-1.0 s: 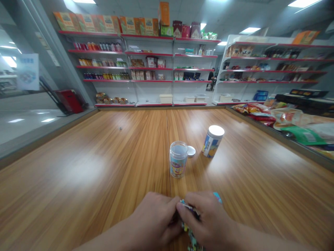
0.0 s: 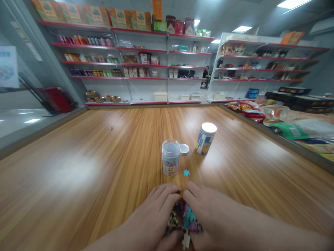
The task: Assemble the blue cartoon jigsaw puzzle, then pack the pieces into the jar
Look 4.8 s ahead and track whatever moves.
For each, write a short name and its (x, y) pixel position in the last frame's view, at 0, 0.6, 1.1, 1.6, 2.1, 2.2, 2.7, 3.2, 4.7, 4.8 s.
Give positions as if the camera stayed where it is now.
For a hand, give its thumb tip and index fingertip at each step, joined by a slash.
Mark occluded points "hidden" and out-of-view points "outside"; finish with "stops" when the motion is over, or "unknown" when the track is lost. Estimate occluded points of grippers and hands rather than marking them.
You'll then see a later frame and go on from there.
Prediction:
colorful jigsaw puzzle pieces: (184, 220) (183, 211) (183, 208) (180, 209) (167, 213) (168, 211) (155, 223) (157, 219) (178, 135) (179, 135)
light blue cartoon puzzle jar: (171, 158) (171, 158) (171, 158) (171, 158) (171, 158) (171, 158) (171, 158) (171, 158) (175, 167) (175, 167)
left hand: (178, 234)/(186, 203) (167, 203)/(176, 202) (178, 228)/(187, 195) (171, 204)/(184, 202) (159, 186)/(165, 186) (157, 181)/(161, 183) (152, 176)/(156, 174) (149, 169)/(147, 165) (183, 181)/(180, 165) (183, 181)/(180, 164)
right hand: (189, 236)/(185, 211) (188, 204)/(178, 191) (191, 226)/(182, 190) (185, 216)/(184, 206) (180, 224)/(166, 200) (178, 241)/(164, 194) outside/(144, 190) (148, 227)/(151, 214) (162, 134)/(170, 141) (162, 134)/(171, 142)

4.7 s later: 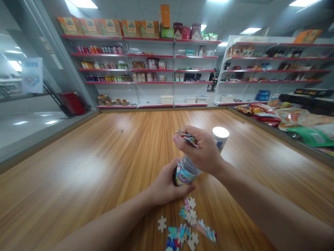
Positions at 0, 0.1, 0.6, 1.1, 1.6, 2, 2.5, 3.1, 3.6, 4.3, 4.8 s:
colorful jigsaw puzzle pieces: (188, 139) (189, 139) (196, 138) (198, 138) (202, 138) (193, 149) (186, 229) (180, 232) (168, 227) (200, 231) (200, 231)
light blue cartoon puzzle jar: (186, 172) (186, 173) (186, 172) (186, 172) (186, 172) (186, 173) (185, 171) (168, 156) (168, 157) (174, 163) (187, 172)
left hand: (194, 188)/(190, 170) (194, 188)/(191, 169) (194, 188)/(191, 168) (194, 188)/(192, 168) (194, 187)/(192, 169) (194, 188)/(191, 170) (193, 185)/(189, 169) (176, 156)/(173, 157) (176, 157)/(171, 158) (183, 166)/(178, 161) (193, 186)/(190, 170)
right hand: (175, 138)/(183, 146) (175, 139)/(184, 147) (180, 135)/(186, 146) (183, 133)/(185, 145) (189, 127)/(181, 143) (190, 127)/(185, 140) (185, 132)/(178, 144) outside/(176, 193) (160, 227)/(166, 219) (166, 236)/(173, 242) (201, 194)/(222, 226)

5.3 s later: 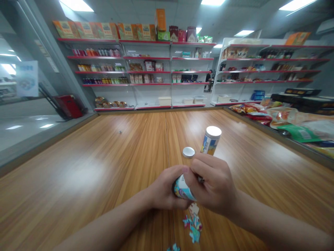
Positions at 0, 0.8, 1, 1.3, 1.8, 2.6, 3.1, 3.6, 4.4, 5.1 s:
colorful jigsaw puzzle pieces: (194, 223) (194, 223) (187, 222) (175, 218) (179, 205) hidden hidden hidden (204, 218) hidden
light blue cartoon puzzle jar: (183, 188) (163, 155) (164, 156) (164, 156) (165, 157) (165, 158) (166, 158) (167, 159) (192, 191) (191, 200)
left hand: (189, 200)/(191, 185) (173, 157)/(171, 158) (172, 156)/(169, 157) (172, 156)/(169, 157) (173, 157)/(170, 159) (176, 160)/(171, 159) (176, 160)/(172, 159) (177, 161)/(172, 160) (195, 206)/(198, 180) (199, 219)/(205, 197)
right hand: (186, 168)/(198, 185) (188, 176)/(188, 155) (174, 244)/(173, 182) (170, 225)/(163, 195) (177, 205)/(177, 206) (181, 204)/(184, 212) (183, 203)/(187, 214) (184, 206)/(188, 217) (226, 186)/(240, 211) unknown

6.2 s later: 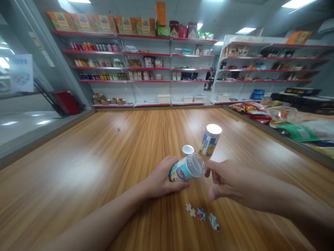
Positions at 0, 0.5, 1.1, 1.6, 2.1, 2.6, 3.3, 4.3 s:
colorful jigsaw puzzle pieces: (202, 215) (197, 212) (194, 216) (194, 208) (188, 167) hidden hidden hidden
light blue cartoon puzzle jar: (186, 169) (185, 165) (191, 169) (191, 169) (191, 169) (191, 169) (189, 182) (186, 173)
left hand: (188, 186)/(185, 169) (188, 184)/(186, 173) (182, 211)/(191, 208) (192, 211)/(190, 216) (193, 168)/(193, 173) (192, 167)/(186, 180) (124, 208)/(121, 200) (141, 222)/(140, 214)
right hand: (206, 197)/(209, 184) (207, 222)/(198, 206) (205, 225)/(196, 218) (202, 219)/(198, 220) (202, 223)/(200, 212) (206, 236)/(202, 228) (191, 190)/(190, 176) (186, 193)/(195, 160)

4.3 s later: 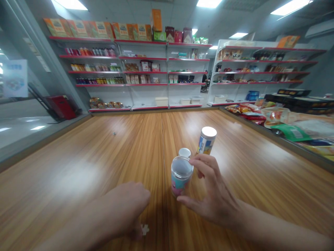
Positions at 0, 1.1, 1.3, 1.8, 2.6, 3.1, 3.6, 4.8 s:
light blue cartoon puzzle jar: (181, 177) (176, 189) (175, 187) (185, 191) (180, 193) (177, 201) (173, 167) (171, 159)
round silver jar lid: (185, 152) (185, 152) (187, 165) (186, 169) (184, 178) (184, 187) (172, 155) (170, 144)
dark blue and yellow puzzle jar: (206, 143) (206, 143) (206, 143) (206, 143) (206, 143) (206, 143) (206, 143) (193, 159)
round silver jar lid: (209, 132) (209, 132) (209, 132) (209, 132) (209, 132) (209, 132) (209, 132) (199, 148)
left hand: (136, 231)/(135, 222) (176, 173)/(170, 176) (185, 185)/(179, 170) (198, 213)/(193, 182) (195, 205)/(190, 188) (189, 218)/(187, 200) (181, 177)/(177, 167) (174, 172)/(172, 160)
right hand: (182, 198)/(190, 164) (186, 165)/(184, 156) (187, 171)/(184, 167) (199, 166)/(185, 161) (201, 180)/(184, 163) (196, 193)/(183, 174) (204, 158)/(221, 143) (188, 171)/(190, 160)

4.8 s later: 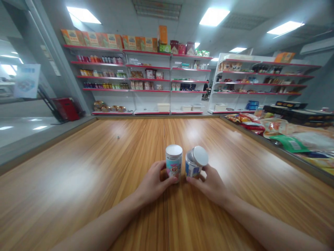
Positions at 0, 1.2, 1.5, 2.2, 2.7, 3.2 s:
light blue cartoon puzzle jar: (174, 165) (185, 153) (216, 147) (227, 151) stops
round silver jar lid: (174, 150) (186, 142) (218, 140) (228, 142) stops
dark blue and yellow puzzle jar: (194, 166) (205, 170) (217, 170) stops
round silver jar lid: (200, 155) hidden hidden (197, 241) stops
left hand: (175, 178)/(174, 166) (186, 165)/(182, 159) (212, 162)/(208, 157) (187, 174)/(186, 172) (178, 218)/(179, 218) (192, 228)/(195, 222)
right hand: (189, 177)/(191, 167) (202, 186)/(200, 168) outside/(247, 203) (217, 236)/(214, 210) (214, 250)/(212, 230) (216, 237)/(212, 227)

